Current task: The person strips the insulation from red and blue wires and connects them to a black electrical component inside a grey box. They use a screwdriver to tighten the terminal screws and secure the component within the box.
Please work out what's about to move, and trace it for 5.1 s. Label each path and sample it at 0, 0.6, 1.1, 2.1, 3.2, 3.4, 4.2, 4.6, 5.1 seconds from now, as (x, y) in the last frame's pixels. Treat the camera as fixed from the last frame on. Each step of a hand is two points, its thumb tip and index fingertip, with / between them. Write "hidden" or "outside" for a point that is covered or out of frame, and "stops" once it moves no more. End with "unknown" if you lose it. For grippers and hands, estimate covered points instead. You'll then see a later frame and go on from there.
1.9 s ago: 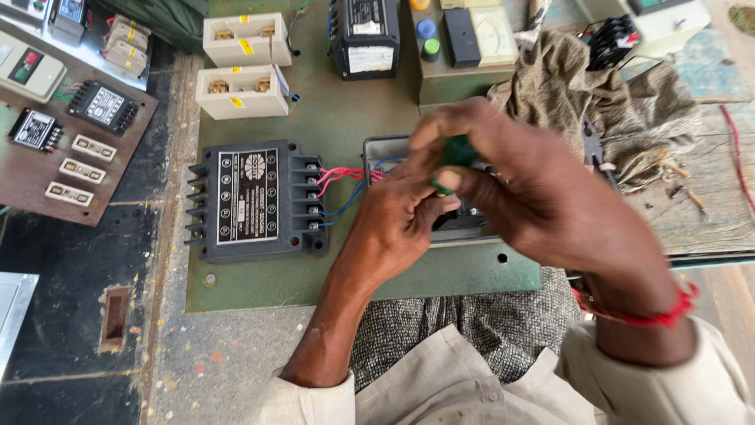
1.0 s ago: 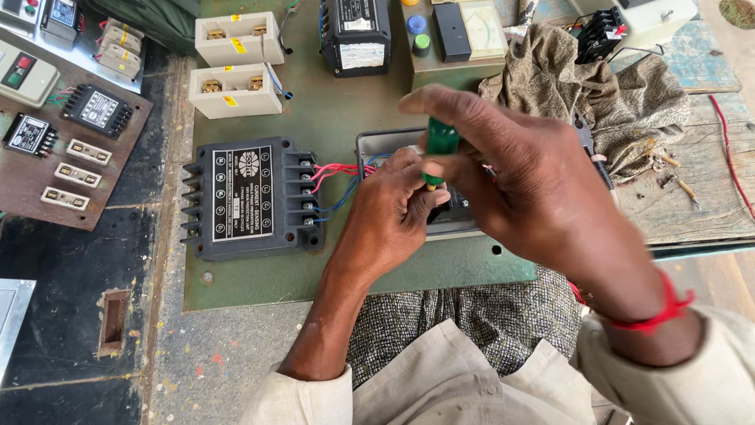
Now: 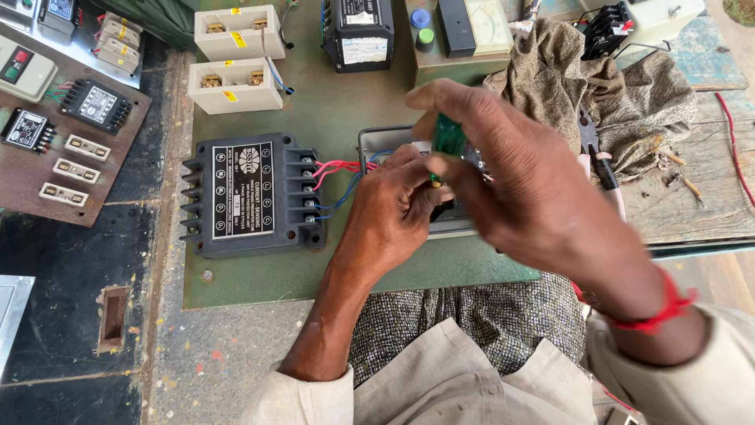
green-handled screwdriver: (441, 163) (443, 152) (423, 163) hidden (463, 171) (601, 130) (643, 151) (623, 137) (615, 129)
left hand: (450, 186)/(451, 166) (446, 187)/(446, 174) (450, 189)/(445, 169) (443, 185)/(446, 176) (452, 192)/(461, 179) (520, 192)/(537, 173) (525, 195)/(535, 182) (527, 196)/(542, 176) (514, 190)/(537, 168)
right hand: (439, 164)/(430, 94) (426, 168)/(426, 106) (434, 165)/(416, 99) (405, 97)/(455, 160) (463, 76)/(471, 157) outside/(595, 106) (681, 94)/(620, 171) (665, 72)/(612, 143) (663, 71)/(608, 137)

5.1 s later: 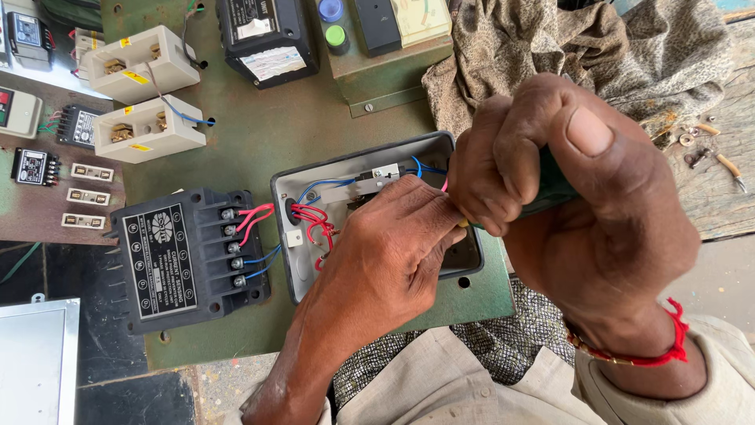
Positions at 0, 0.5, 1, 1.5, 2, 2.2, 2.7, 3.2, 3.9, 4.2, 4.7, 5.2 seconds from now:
green-handled screwdriver: (531, 198) (513, 210) (519, 222) (524, 235) (459, 267) (602, 178) (522, 104) (534, 81) (514, 53) (535, 37) (531, 45) (552, 57)
left hand: (449, 236)/(471, 211) (454, 235)/(464, 223) (450, 239)/(461, 228) (461, 247)/(467, 222) (437, 241)/(443, 206) (408, 219)/(414, 163) (465, 162)/(467, 139) (459, 164)/(477, 134) (468, 151)/(464, 126) (464, 149)/(461, 129) (459, 149)/(451, 137) (451, 150)/(450, 129)
right hand: (591, 111)/(533, 198) (568, 124)/(515, 204) (540, 135)/(538, 228) (515, 147)/(517, 224) (524, 96)/(503, 189) unknown

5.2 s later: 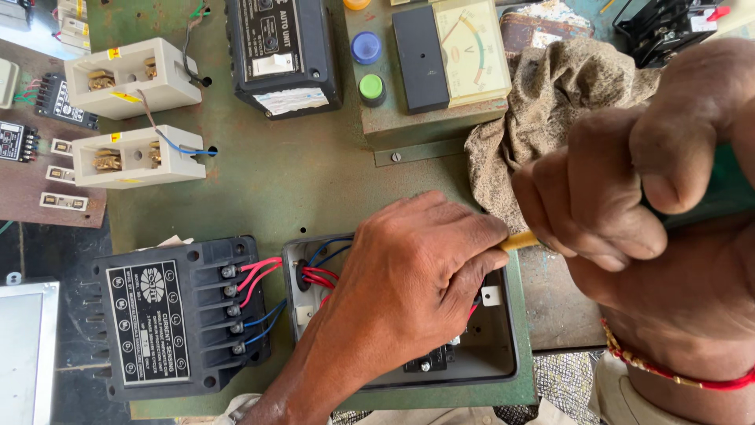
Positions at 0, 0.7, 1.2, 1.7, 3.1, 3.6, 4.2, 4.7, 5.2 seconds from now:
green-handled screwdriver: (661, 218) (630, 214) (662, 236) (575, 365) (593, 398) (556, 323) (640, 323) (693, 271) (712, 294)
short red wire: (485, 283) (485, 283) (485, 283) (487, 297) (469, 309) (482, 277) (478, 287) stops
left hand: (499, 262)/(501, 239) (488, 265)/(490, 251) (483, 267)/(496, 253) (439, 357)/(463, 325) (435, 355)/(448, 337) (433, 352)/(441, 338) (431, 352)/(444, 311) (447, 357)/(467, 319) (478, 324)/(482, 307)
right hand: outside/(666, 214) (714, 119)/(636, 200) outside/(695, 241) (521, 348)/(511, 312) (477, 345)/(478, 318) (497, 291)/(509, 276) (571, 289)/(579, 251) (549, 222)/(550, 194) (511, 280)/(513, 262)

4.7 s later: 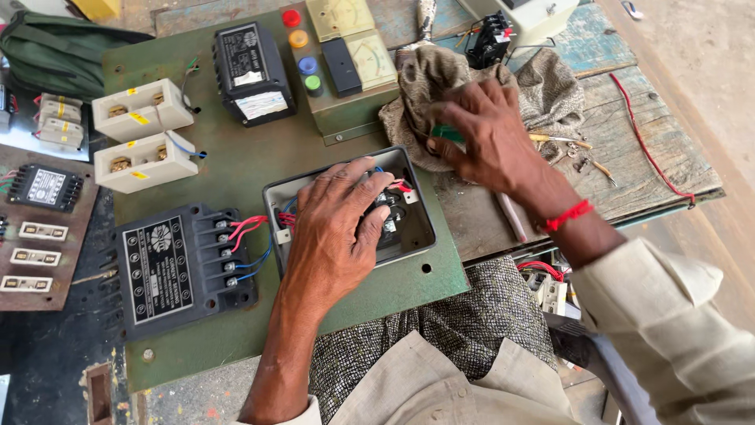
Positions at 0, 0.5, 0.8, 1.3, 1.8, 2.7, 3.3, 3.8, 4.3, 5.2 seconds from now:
short red wire: (399, 184) (399, 184) (407, 180) (420, 173) (427, 169) (428, 173) (430, 170) (433, 177) stops
left hand: (383, 210)/(385, 173) (401, 196)/(400, 183) (400, 168)/(401, 164) (396, 166)/(402, 151) (398, 178)/(398, 173) (398, 169)/(397, 161) (388, 164)/(388, 159) (400, 184)/(401, 174) (398, 174)/(398, 174) (400, 163)/(404, 160)
right hand: (435, 143)/(429, 126) (425, 188)/(421, 173) (429, 188)/(430, 175) (431, 182)/(430, 170) (438, 181)/(431, 168) (436, 171)/(434, 159) (442, 176)/(426, 160) (428, 181)/(422, 166) (436, 184)/(423, 164) (438, 179)/(429, 161)

